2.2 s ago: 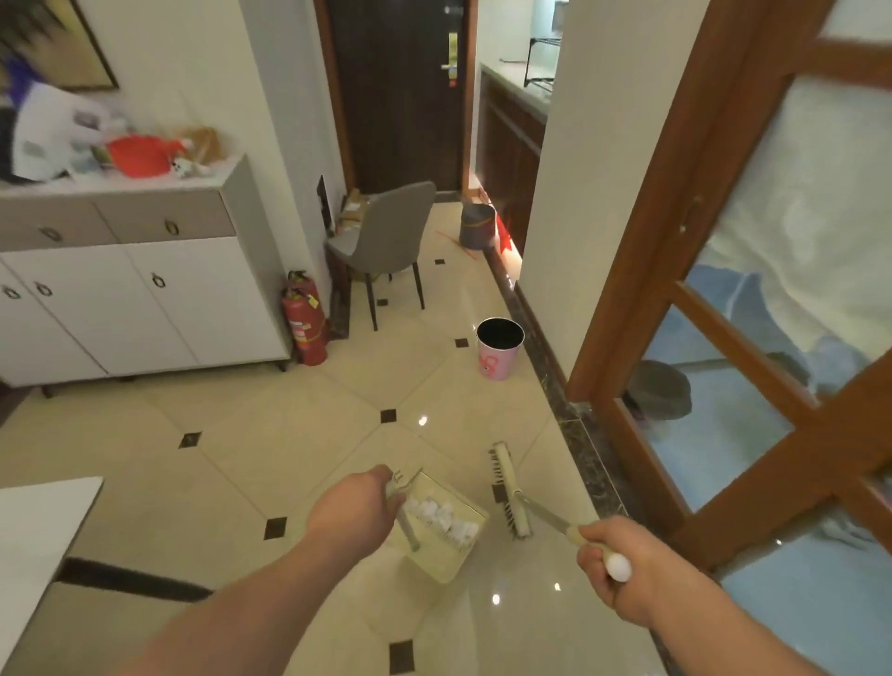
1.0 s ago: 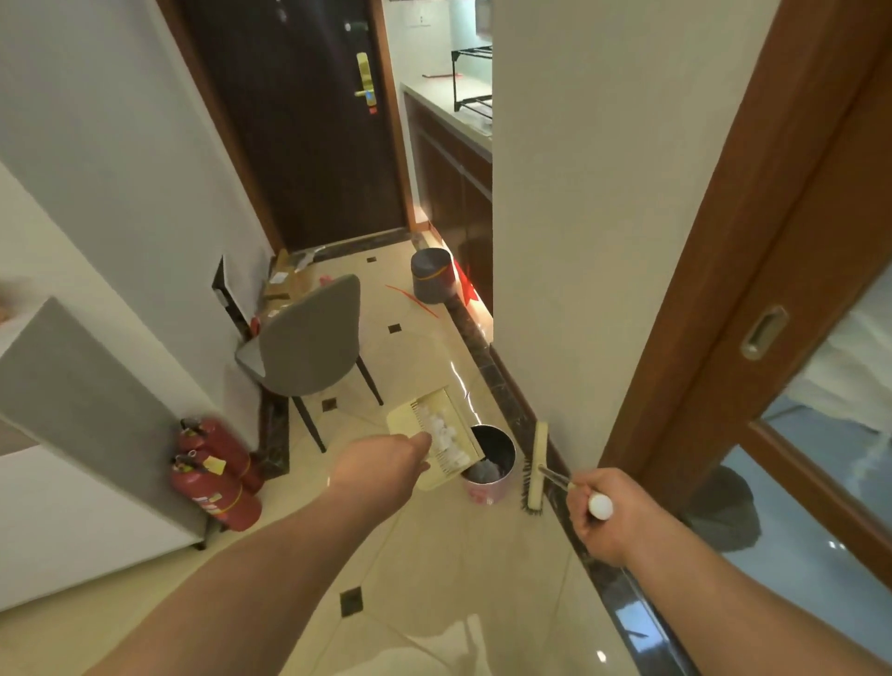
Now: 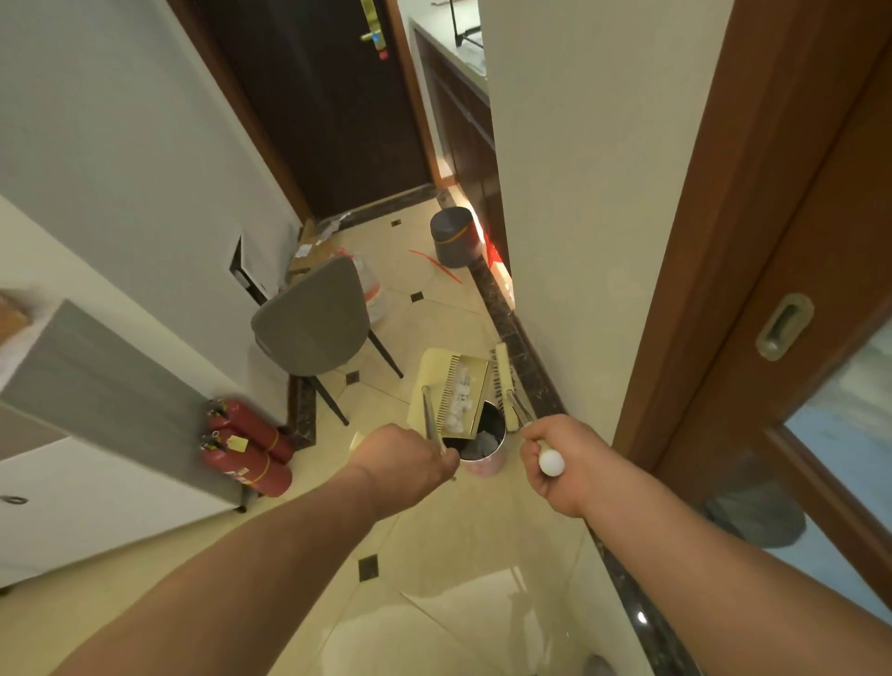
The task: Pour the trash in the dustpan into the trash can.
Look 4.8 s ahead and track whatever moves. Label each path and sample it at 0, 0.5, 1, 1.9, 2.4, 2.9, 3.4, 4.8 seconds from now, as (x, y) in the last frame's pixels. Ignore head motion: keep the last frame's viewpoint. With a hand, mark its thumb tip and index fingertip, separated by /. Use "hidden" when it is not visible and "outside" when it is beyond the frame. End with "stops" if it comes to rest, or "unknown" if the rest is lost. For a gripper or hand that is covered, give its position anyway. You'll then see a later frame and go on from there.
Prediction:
cream long-handled dustpan: (443, 396) (423, 405) (424, 411) (395, 425) (357, 496) (354, 466) (347, 466) (380, 346)
cream broom with metal shaft: (519, 406) (502, 432) (502, 440) (513, 419) (484, 490) (392, 439) (382, 439) (473, 393)
crumpled white paper scraps: (459, 403) (449, 431) (478, 433) stops
left hand: (416, 482)/(434, 449) (423, 488)/(422, 466) (411, 495)/(428, 463) (368, 452)/(385, 425) (337, 499)/(339, 490) (341, 462)/(342, 457) (335, 453)/(331, 453) (391, 427)/(370, 421)
right hand: (522, 439)/(520, 431) (513, 457)/(515, 456) (513, 467)/(518, 467) (520, 443)/(519, 440) (488, 490)/(494, 479) (401, 470)/(404, 472) (407, 449)/(417, 454) (479, 417)/(480, 412)

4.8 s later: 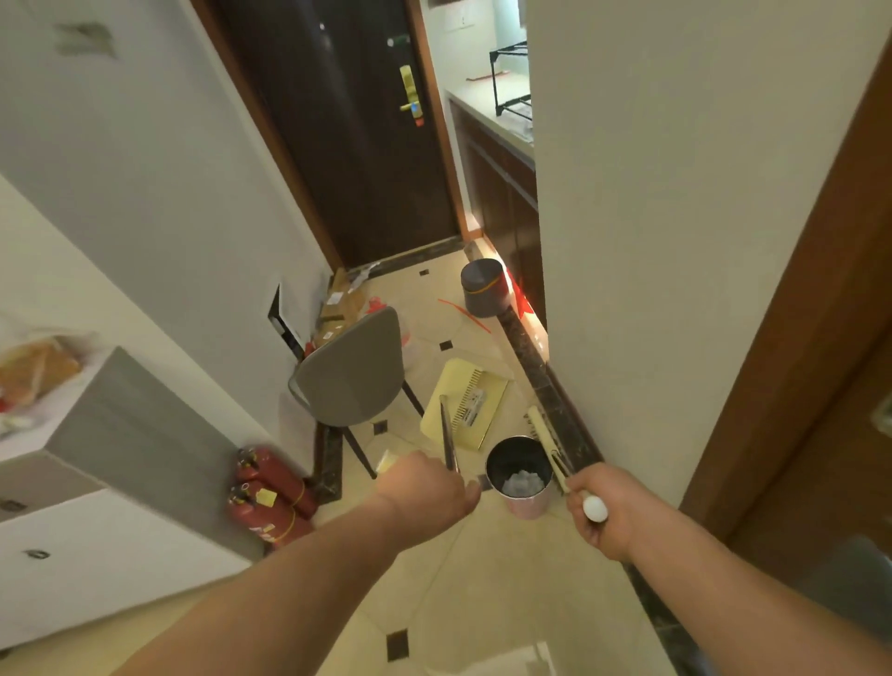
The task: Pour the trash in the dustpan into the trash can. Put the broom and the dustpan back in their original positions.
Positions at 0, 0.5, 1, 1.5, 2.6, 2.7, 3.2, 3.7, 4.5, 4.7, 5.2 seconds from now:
cream long-handled dustpan: (459, 410) (497, 408) (451, 453) outside outside outside outside outside outside outside outside
cream broom with metal shaft: (559, 464) (583, 461) (589, 452) (352, 586) outside outside outside outside outside outside outside
left hand: (474, 501)/(446, 492) (488, 491)/(488, 474) (429, 517)/(454, 477) (276, 572)/(269, 551) outside outside outside outside outside outside outside
right hand: (568, 491)/(568, 486) (595, 480)/(595, 475) (564, 479)/(562, 472) (308, 456)/(302, 483) outside outside outside outside outside outside outside

